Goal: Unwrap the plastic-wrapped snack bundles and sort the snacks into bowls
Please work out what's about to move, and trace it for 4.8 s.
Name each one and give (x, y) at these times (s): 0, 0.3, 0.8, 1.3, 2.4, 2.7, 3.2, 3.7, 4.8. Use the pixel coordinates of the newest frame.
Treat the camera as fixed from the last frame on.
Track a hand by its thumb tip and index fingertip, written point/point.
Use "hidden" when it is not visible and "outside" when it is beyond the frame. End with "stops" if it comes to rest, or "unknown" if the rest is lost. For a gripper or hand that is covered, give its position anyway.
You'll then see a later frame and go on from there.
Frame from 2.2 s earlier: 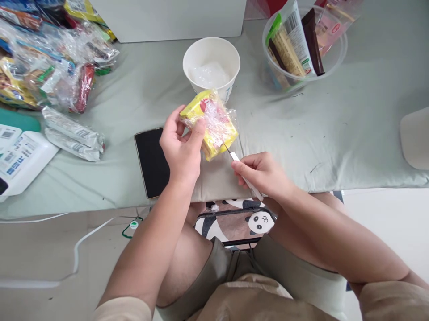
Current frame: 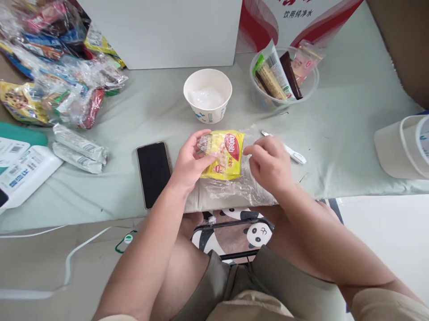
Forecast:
yellow Nabati wafer packets: (223, 155) (230, 156) (251, 151) (379, 15) (284, 60) (293, 66) stops
clear plastic wrap sheet: (235, 178) (229, 179) (219, 159) (224, 160) (225, 164) (222, 163) (225, 177) (240, 159) (270, 178)
left hand: (221, 155)/(210, 132) (223, 148)/(213, 136) (205, 133)/(200, 139) (200, 133)/(196, 138) (203, 131)/(201, 140) (201, 131)/(199, 139) (189, 140)/(186, 133) (211, 155)/(215, 151) (181, 158)/(199, 143)
right hand: (255, 154)/(245, 154) (236, 156)/(239, 150) (242, 157)/(239, 155) (342, 50)/(381, 7) (276, 78)/(276, 54) (276, 68)/(272, 29) (241, 129)/(246, 139) (268, 119)/(273, 132) (273, 130)/(279, 141)

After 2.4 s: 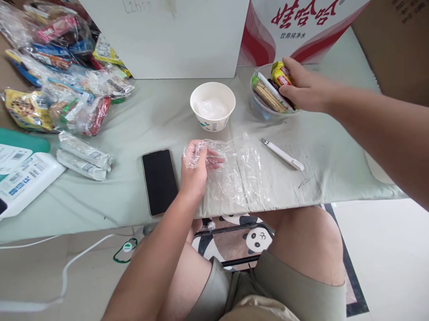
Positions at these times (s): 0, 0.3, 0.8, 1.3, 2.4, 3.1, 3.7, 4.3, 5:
yellow Nabati wafer packets: (282, 76) (290, 82) stops
clear plastic wrap sheet: (229, 171) (227, 170) (229, 183) (243, 166) (272, 184) (244, 184) (235, 186) (225, 188) (229, 171)
left hand: (209, 140)/(206, 148) (208, 140)/(205, 147) (195, 148)/(192, 141) (215, 162)/(219, 159) (195, 168)/(207, 152) (211, 176)/(232, 186) (192, 174)/(192, 167) (181, 181)/(182, 197) (180, 182)/(175, 172)
right hand: (274, 91)/(274, 70) (276, 85)/(272, 53) (245, 139)/(249, 148) (270, 130)/(274, 141) (274, 139)/(280, 149) (295, 145)/(287, 147) (275, 166)/(265, 176) (269, 152)/(269, 161) (270, 177)/(266, 158)

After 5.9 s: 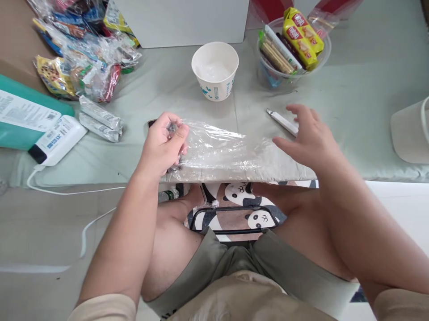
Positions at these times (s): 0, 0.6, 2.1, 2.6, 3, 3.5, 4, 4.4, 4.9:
clear plastic wrap sheet: (218, 149) (233, 140) (235, 149) (241, 151) (230, 148) (221, 117) (214, 67) stops
left hand: (190, 122)/(181, 127) (166, 101)/(196, 114) (231, 147)/(223, 142) (213, 134)/(216, 144) (215, 144)/(219, 132) (219, 126)/(222, 123) (194, 110)/(194, 105) (197, 103)/(194, 88) (216, 98)/(214, 78)
right hand: (271, 138)/(281, 112) (239, 138)/(248, 145) (238, 150)/(243, 145) (272, 130)/(256, 150) (235, 157)/(236, 152) (225, 125)/(232, 99) (221, 69)/(219, 61) (230, 51)/(225, 52) (292, 84)/(295, 78)

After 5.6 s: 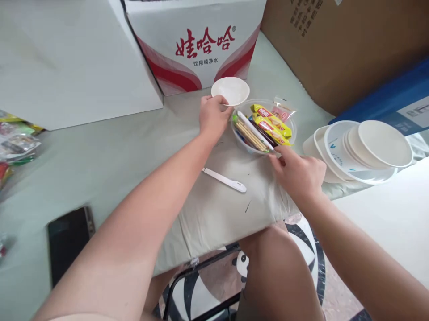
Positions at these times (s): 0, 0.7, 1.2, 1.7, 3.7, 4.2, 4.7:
white paper bowl with teal print: (208, 109) (278, 73) (278, 73) hidden hidden hidden hidden
clear plastic bowl of snacks: (263, 128) (290, 104) (282, 76) (256, 66) hidden hidden (259, 67)
right hand: (273, 153)/(277, 154) (287, 125)/(290, 124) (263, 106)/(283, 86) (234, 93)/(234, 84) outside outside outside

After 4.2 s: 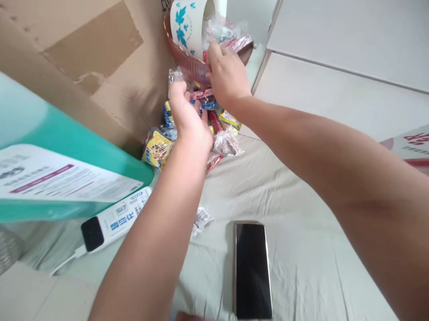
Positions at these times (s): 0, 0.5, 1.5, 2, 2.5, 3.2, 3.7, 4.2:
pink scalloped bowl: (204, 58) (223, 160) (379, 266) stops
white paper bowl with teal leaf print: (191, 25) (191, 25) (325, 224) (352, 241) (352, 221) (200, 167) (258, 173) (259, 174)
wrapped red snack stick bundle: (231, 46) (231, 46) (359, 261) (378, 272) (425, 278) (248, 157) hidden hidden
wrapped white snack packet bundle: (223, 31) (223, 31) (365, 214) (386, 222) (414, 232) (267, 153) (307, 178) (307, 178)
left hand: (180, 82)/(189, 82) (177, 155)/(168, 157) (358, 276)/(365, 228) (369, 281)/(371, 238) outside/(398, 228) (251, 272)/(178, 194) (307, 277)/(251, 182) (306, 285)/(255, 172)
right hand: (214, 69)/(210, 62) (247, 183)/(246, 190) (383, 250)/(355, 238) (368, 252)/(345, 237) (412, 273)/(395, 251) (257, 183)/(269, 169) (365, 259)/(344, 229) unknown

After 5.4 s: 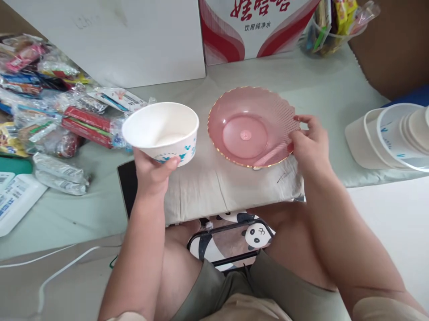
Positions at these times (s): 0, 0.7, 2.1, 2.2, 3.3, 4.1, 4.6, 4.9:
white utility knife: (271, 155) (270, 158) (238, 178) (232, 174) (218, 180) (209, 189) (247, 167) (247, 169)
pink scalloped bowl: (253, 128) (267, 111) stops
white paper bowl with teal leaf print: (163, 134) (198, 132) (188, 124) stops
wrapped blue snack bundle: (119, 133) (119, 133) (140, 175) (171, 180) (185, 169) (161, 164) (182, 169) (204, 175)
left hand: (185, 162)/(150, 116) (206, 156)/(180, 132) (151, 177)/(160, 167) (182, 184)/(176, 172) (192, 162)/(194, 154) (163, 155)/(170, 146) (170, 157)/(193, 150) (199, 163)/(209, 155)
right hand: (289, 137)/(290, 121) (268, 161)/(266, 154) (244, 186)/(246, 184) (251, 206)/(243, 197) (216, 179)/(218, 190) (209, 194)/(215, 205) (244, 170)/(244, 160) (228, 176)/(230, 176)

